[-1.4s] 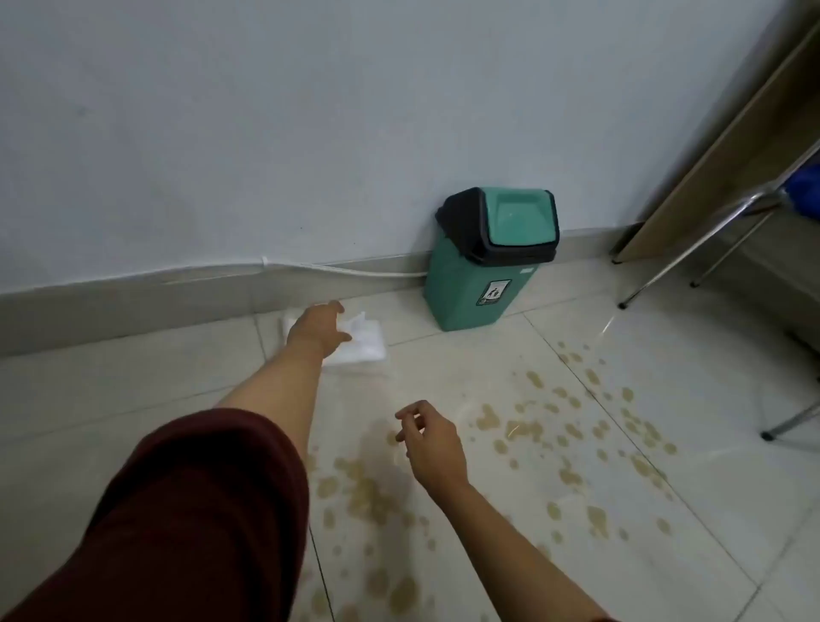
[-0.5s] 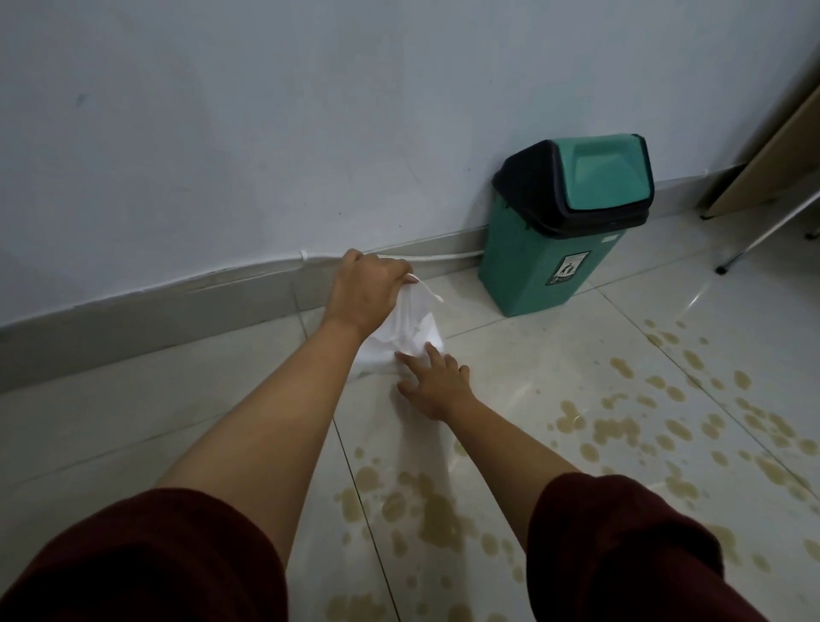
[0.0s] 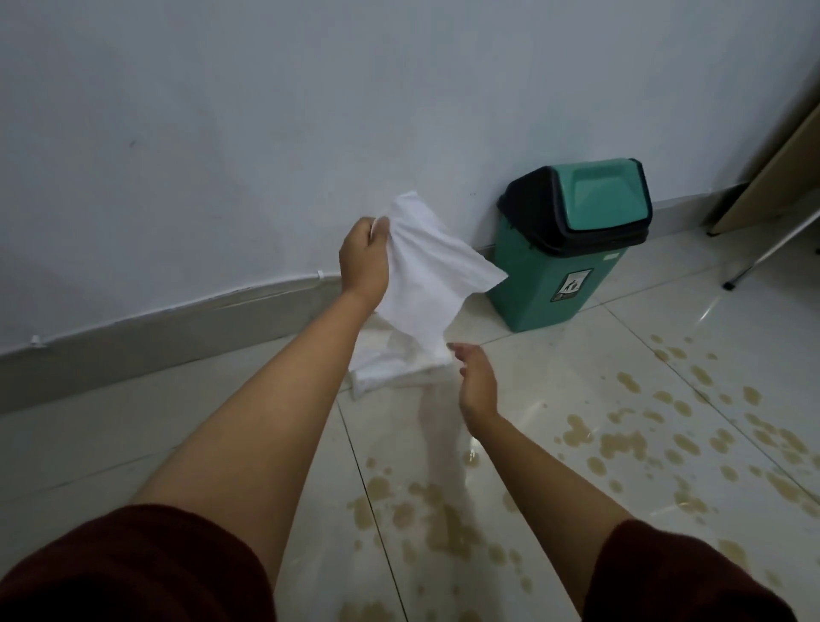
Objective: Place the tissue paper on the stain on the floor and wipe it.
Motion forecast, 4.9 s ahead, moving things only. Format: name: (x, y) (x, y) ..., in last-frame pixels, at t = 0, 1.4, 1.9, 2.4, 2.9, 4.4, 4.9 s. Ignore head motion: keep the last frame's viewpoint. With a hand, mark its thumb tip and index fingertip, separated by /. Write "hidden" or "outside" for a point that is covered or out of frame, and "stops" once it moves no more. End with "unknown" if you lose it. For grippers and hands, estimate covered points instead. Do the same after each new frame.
white tissue sheet: (429, 269) (426, 549) (406, 540) (414, 552) (413, 554) (420, 552) (420, 552)
white tissue sheet: hidden (404, 335) (404, 335) (404, 335) (404, 335) (404, 335) (413, 321)
left hand: (384, 221)/(385, 242) (350, 510)/(352, 525) (326, 513)/(322, 515) (344, 505)/(340, 508) (388, 511)/(381, 472) (396, 352)/(371, 328) (414, 312)/(415, 313)
right hand: (466, 352)/(447, 345) (479, 479)/(480, 496) (446, 467)/(452, 460) (445, 464)/(438, 455) (427, 497)/(415, 484) (456, 453)/(445, 430) (405, 403)/(407, 362)

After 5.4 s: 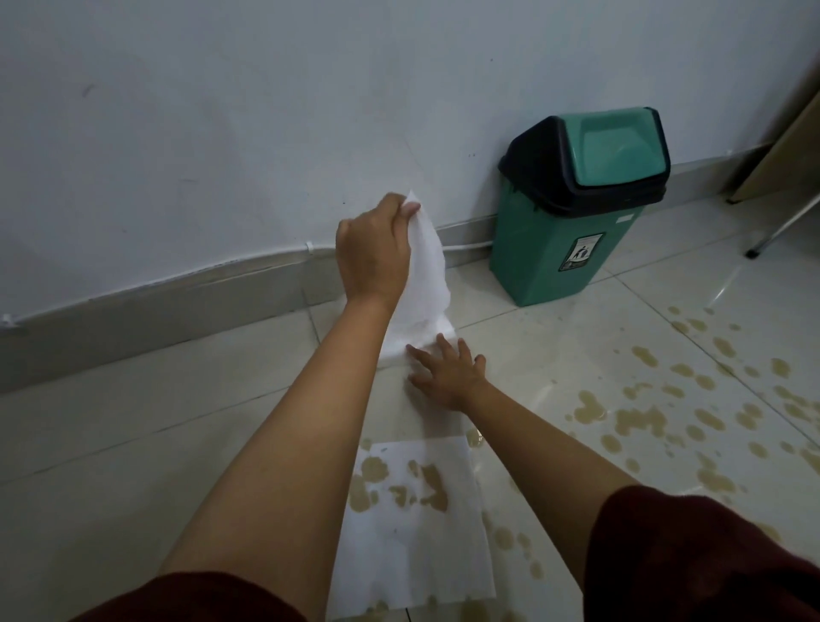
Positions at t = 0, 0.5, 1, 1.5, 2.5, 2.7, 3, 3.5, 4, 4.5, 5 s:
white tissue sheet: (422, 272) (468, 323) (465, 468) outside outside outside outside outside stops
white tissue sheet: hidden hidden (402, 320) (402, 320) (402, 320) (402, 320) (402, 320) (402, 320) (402, 320) (382, 312) (407, 291)
left hand: (407, 198)/(405, 211) (400, 259)/(405, 287) (404, 419)/(405, 414) outside outside outside (422, 606)/(412, 577) (394, 396)/(341, 374) (393, 372)/(331, 322) (400, 359)/(338, 294) (394, 356)/(334, 300)
right hand: (411, 375)/(412, 345) (558, 320)/(499, 313) (532, 428)/(540, 428) (528, 568)/(526, 551) (541, 591)/(540, 564) (536, 585)/(536, 558) (541, 563)/(537, 538) (488, 454)/(497, 424) (392, 346)/(388, 302) (392, 282)/(397, 288) (426, 225)/(417, 232)

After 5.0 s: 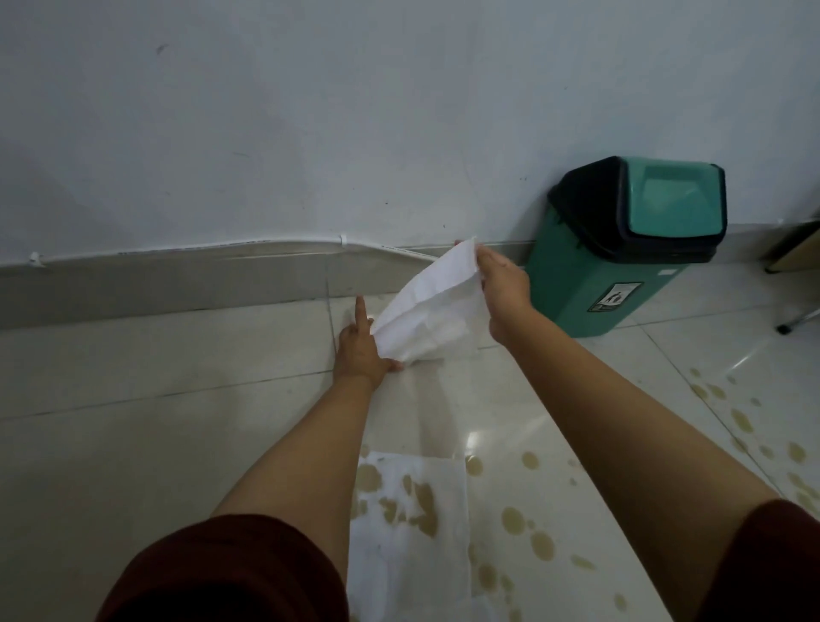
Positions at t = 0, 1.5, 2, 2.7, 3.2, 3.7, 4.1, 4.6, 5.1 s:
white tissue sheet: (436, 305) (594, 619) outside outside outside stops
white tissue sheet: hidden (445, 338) (445, 338) (445, 338) (445, 338) (445, 338) (464, 313) (461, 316) (485, 281)
left hand: (407, 365)/(357, 297) (564, 544)/(548, 569) outside outside (456, 395)/(436, 375) (453, 334)/(433, 295) (453, 306)/(453, 301) (449, 292)/(449, 294) (468, 211)/(471, 223)
right hand: (468, 242)/(457, 247) (635, 541)/(641, 557) outside outside (567, 567)/(561, 556) (500, 474)/(487, 464) (438, 386)/(445, 347) (426, 377)/(429, 344) (437, 378)/(436, 356)

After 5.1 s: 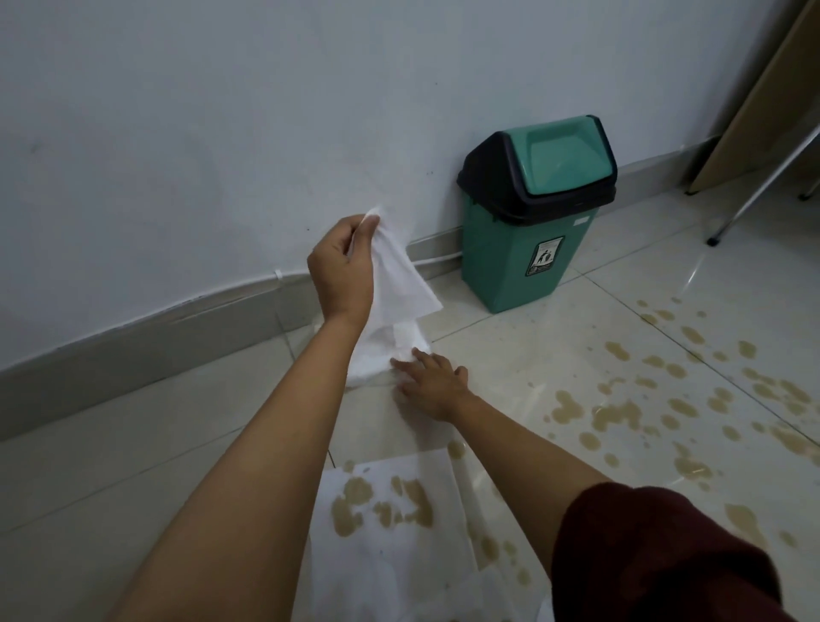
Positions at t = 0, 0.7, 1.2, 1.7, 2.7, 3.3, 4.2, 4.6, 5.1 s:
white tissue sheet: outside outside outside outside outside outside (531, 531) (519, 495) (486, 511)
white tissue sheet: (395, 276) (484, 465) (497, 509) (516, 564) (526, 561) (506, 536) (476, 530) (462, 516) (419, 576)
left hand: (370, 217)/(378, 227) (433, 390)/(441, 399) (435, 449)/(435, 455) (460, 499)/(442, 465) (513, 537)/(498, 480) (512, 589)/(494, 544) (467, 513)/(453, 464) (450, 482)/(437, 441) (400, 539)/(389, 488)
right hand: (403, 378)/(398, 358) (538, 416)/(535, 422) (548, 475)/(550, 457) (564, 484)/(560, 465) outside/(609, 595) outside/(591, 594) (476, 504)/(489, 457) (465, 479)/(463, 435) (428, 513)/(429, 465)

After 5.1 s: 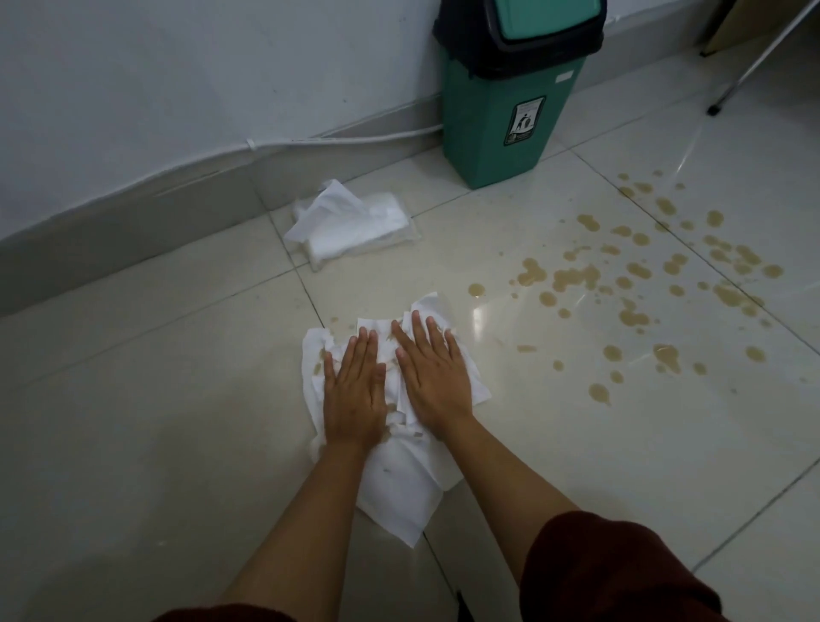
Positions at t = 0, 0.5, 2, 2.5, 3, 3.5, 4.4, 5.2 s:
white tissue sheet: (318, 372) (312, 354) (313, 437) (359, 473) hidden hidden hidden hidden
white tissue sheet: (400, 487) (392, 494) (402, 565) (448, 619) hidden hidden hidden hidden
white tissue sheet: (391, 391) (377, 404) (389, 479) (445, 520) (462, 531) (441, 488) (457, 495) (478, 543)
left hand: (378, 371)/(368, 334) (356, 375)/(351, 337) (357, 451)/(345, 412) (417, 486)/(407, 437) (416, 464)/(429, 427) (364, 441)/(383, 414) (440, 497)/(425, 449) (440, 510)/(444, 462)
right hand: (402, 353)/(403, 317) (385, 358)/(386, 322) (393, 435)/(379, 397) (470, 478)/(456, 441) (452, 510)/(472, 453) (420, 450)/(433, 410) (459, 470)/(458, 425) (466, 515)/(480, 464)

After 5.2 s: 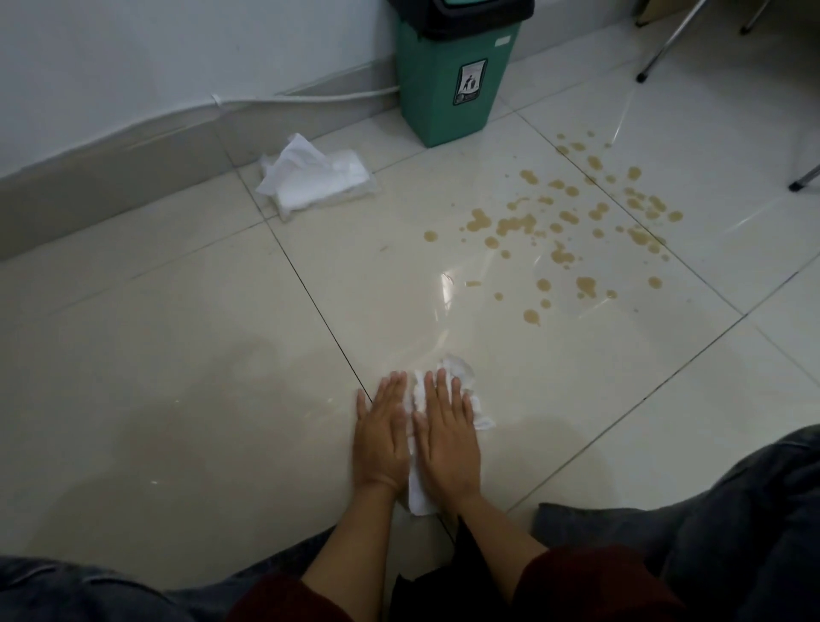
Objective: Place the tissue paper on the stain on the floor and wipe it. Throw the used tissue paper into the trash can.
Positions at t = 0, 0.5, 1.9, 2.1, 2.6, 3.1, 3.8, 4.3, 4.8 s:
white tissue sheet: (429, 430) (386, 382) (371, 364) (383, 384) (402, 259) (417, 32) outside outside outside
left hand: (397, 404)/(402, 372) (330, 348)/(338, 328) (289, 283)/(300, 268) (301, 281)/(318, 266) (348, 247)/(387, 281) (399, 5)/(419, 41) outside outside outside
right hand: (419, 411)/(431, 374) (363, 367)/(372, 333) (340, 351)/(336, 322) (356, 356)/(351, 345) (437, 205)/(422, 206) outside outside outside outside

